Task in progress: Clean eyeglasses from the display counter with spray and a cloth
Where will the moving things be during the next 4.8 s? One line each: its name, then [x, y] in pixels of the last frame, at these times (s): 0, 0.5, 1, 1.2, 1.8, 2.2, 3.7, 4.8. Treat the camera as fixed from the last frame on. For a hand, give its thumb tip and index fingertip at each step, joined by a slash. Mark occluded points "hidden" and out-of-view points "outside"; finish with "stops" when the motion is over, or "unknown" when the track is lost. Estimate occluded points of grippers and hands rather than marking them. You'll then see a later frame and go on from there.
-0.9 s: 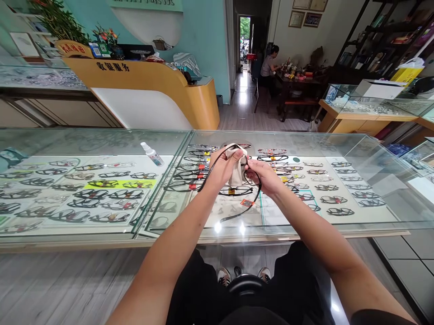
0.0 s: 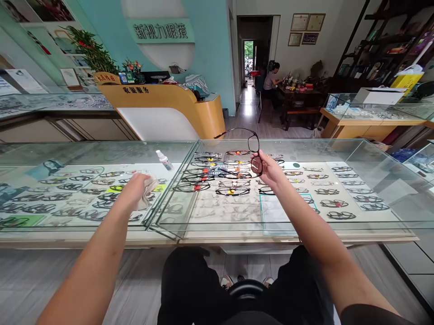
black-framed eyeglasses: [255, 154] [261, 147] [264, 143] [261, 135] [257, 101] [240, 91] [235, 95] [240, 95]
cream cleaning cloth: [172, 188] [145, 197] stops
right hand: [257, 150]/[256, 155] [263, 148]/[260, 149] [270, 144]/[265, 147] [283, 142]/[281, 135] [288, 113]/[287, 105] [275, 97]/[271, 88] [254, 106]/[265, 96] [256, 106]/[269, 95]

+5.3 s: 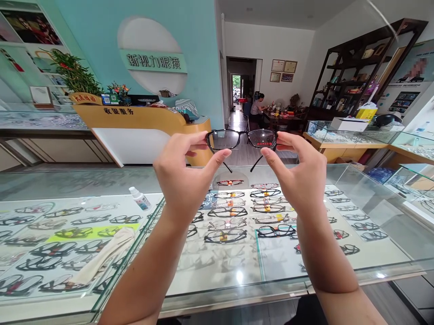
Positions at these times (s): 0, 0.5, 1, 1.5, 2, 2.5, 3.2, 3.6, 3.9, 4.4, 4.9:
left hand: [230, 151]/[212, 136] [231, 154]/[206, 131] [230, 155]/[205, 127] [232, 156]/[204, 127] [233, 152]/[210, 129] [232, 151]/[214, 132] [235, 151]/[218, 138] [237, 153]/[208, 138] [236, 153]/[207, 138] [230, 152]/[204, 127] [231, 155]/[203, 122]
right hand: [262, 149]/[272, 136] [259, 149]/[267, 133] [256, 150]/[261, 137] [254, 150]/[259, 136] [264, 146]/[277, 125] [266, 147]/[281, 122] [266, 145]/[281, 125] [260, 146]/[264, 134] [260, 146]/[263, 134] [260, 149]/[274, 128] [276, 141]/[277, 128]

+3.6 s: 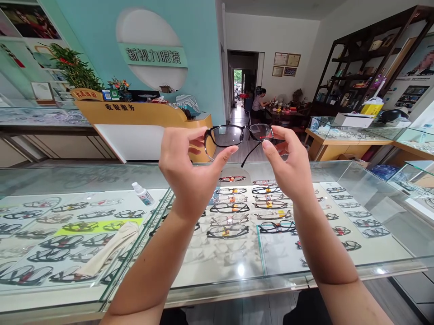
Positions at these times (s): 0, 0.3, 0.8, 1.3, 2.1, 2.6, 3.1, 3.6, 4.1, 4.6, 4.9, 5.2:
black-framed eyeglasses: [244, 134] [243, 133] [245, 131] [242, 130] [234, 134] [232, 135] [233, 136] [236, 137] [234, 135] [232, 132] [236, 136] [239, 139]
left hand: [239, 149]/[209, 133] [238, 149]/[208, 133] [232, 148]/[205, 122] [233, 151]/[205, 117] [234, 150]/[202, 114] [233, 146]/[191, 111] [231, 148]/[183, 120] [236, 149]/[195, 121] [233, 148]/[197, 119] [228, 147]/[199, 118] [232, 149]/[207, 125] [239, 151]/[204, 134]
right hand: [263, 141]/[266, 129] [262, 141]/[266, 129] [263, 145]/[277, 123] [280, 136]/[281, 123] [271, 142]/[271, 138] [272, 142]/[273, 130] [273, 135]/[268, 128] [266, 134]/[261, 137] [258, 136]/[255, 146] [263, 137]/[265, 135] [266, 138]/[269, 131] [269, 134]/[265, 131]

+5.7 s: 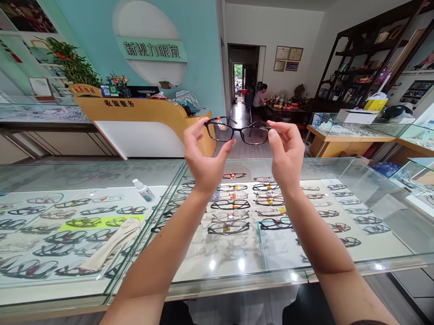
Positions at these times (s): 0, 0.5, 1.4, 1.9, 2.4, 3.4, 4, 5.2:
black-framed eyeglasses: [238, 132] [239, 133] [250, 149] [255, 149] [254, 140] [244, 159] [243, 177] [239, 183]
left hand: [236, 143]/[205, 120] [237, 144]/[216, 121] [250, 160]/[233, 128] [251, 161]/[231, 123] [245, 150]/[248, 152] [250, 152]/[249, 155] [233, 174]/[235, 175] [232, 179]/[234, 180]
right hand: [271, 131]/[269, 127] [271, 134]/[263, 132] [251, 150]/[250, 154] [250, 151]/[246, 153] [255, 140]/[251, 144] [256, 164]/[254, 165] [279, 161]/[293, 177] [270, 166]/[287, 180]

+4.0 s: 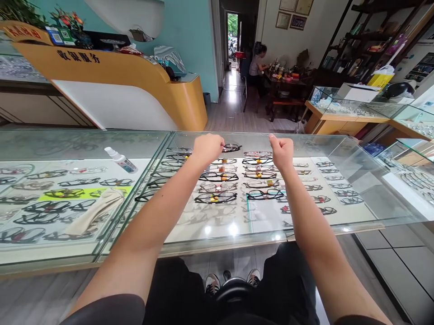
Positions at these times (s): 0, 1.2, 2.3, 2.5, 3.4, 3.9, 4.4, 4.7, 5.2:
black-framed eyeglasses: [229, 148] [223, 155] stops
dark red eyeglasses: hidden [228, 149] [233, 132] [247, 134] [224, 156] stops
left hand: [220, 147]/[222, 148] [219, 153]/[222, 153] [226, 141]/[233, 140] [238, 146]/[247, 139] [225, 160]/[224, 159] [225, 160]/[223, 160] [224, 158]/[220, 161] stops
right hand: [268, 133]/[282, 151] [259, 138]/[275, 153] [252, 143]/[260, 152] [245, 144]/[247, 148] [226, 161]/[230, 165] [227, 161]/[233, 166] [254, 145]/[254, 146] [242, 155]/[236, 150] [232, 161]/[231, 155]

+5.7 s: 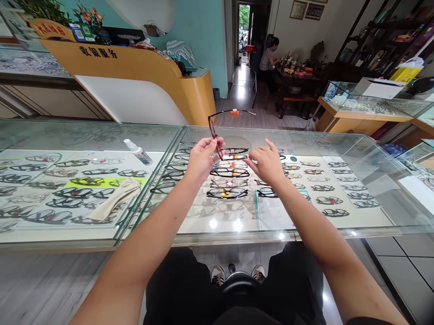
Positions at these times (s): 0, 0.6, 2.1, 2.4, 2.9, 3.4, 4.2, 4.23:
dark red eyeglasses: [216, 137] [239, 149] [256, 142] [241, 153] [231, 157] [245, 149] stops
small spray bottle: [138, 152] [138, 152] [194, 143] [206, 154] [217, 156] [219, 157] hidden hidden
left hand: [219, 140]/[216, 142] [239, 157]/[236, 156] [182, 121]/[197, 139] [193, 126]/[211, 160] [218, 142]/[221, 163] [220, 147]/[220, 165] unknown
right hand: [245, 159]/[249, 162] [231, 167]/[232, 156] [253, 148]/[246, 144] [239, 159]/[231, 159] [234, 167]/[223, 168] [245, 153]/[234, 154] [248, 150]/[238, 151] [249, 150]/[238, 151]

